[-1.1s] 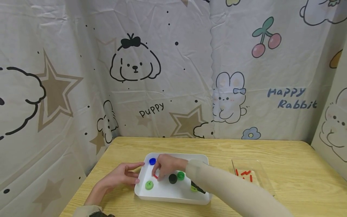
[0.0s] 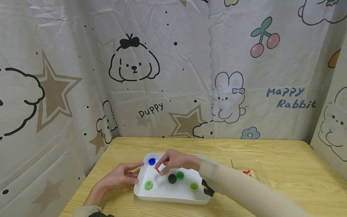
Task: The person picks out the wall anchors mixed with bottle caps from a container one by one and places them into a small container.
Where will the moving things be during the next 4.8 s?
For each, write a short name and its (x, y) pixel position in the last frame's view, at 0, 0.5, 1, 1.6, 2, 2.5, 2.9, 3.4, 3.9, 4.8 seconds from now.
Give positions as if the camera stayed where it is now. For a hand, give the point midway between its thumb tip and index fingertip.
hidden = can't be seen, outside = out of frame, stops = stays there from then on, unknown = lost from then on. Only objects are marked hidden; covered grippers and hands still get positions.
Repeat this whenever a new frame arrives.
red plastic wall anchor: (158, 171) (162, 170) (173, 168) (185, 167) (194, 169) (205, 173) (215, 174) (231, 174) (245, 175) (248, 174)
right hand: (158, 170) (163, 169) (172, 168) (184, 167) (192, 169) (203, 171) (213, 171) (228, 171) (243, 173) (244, 172)

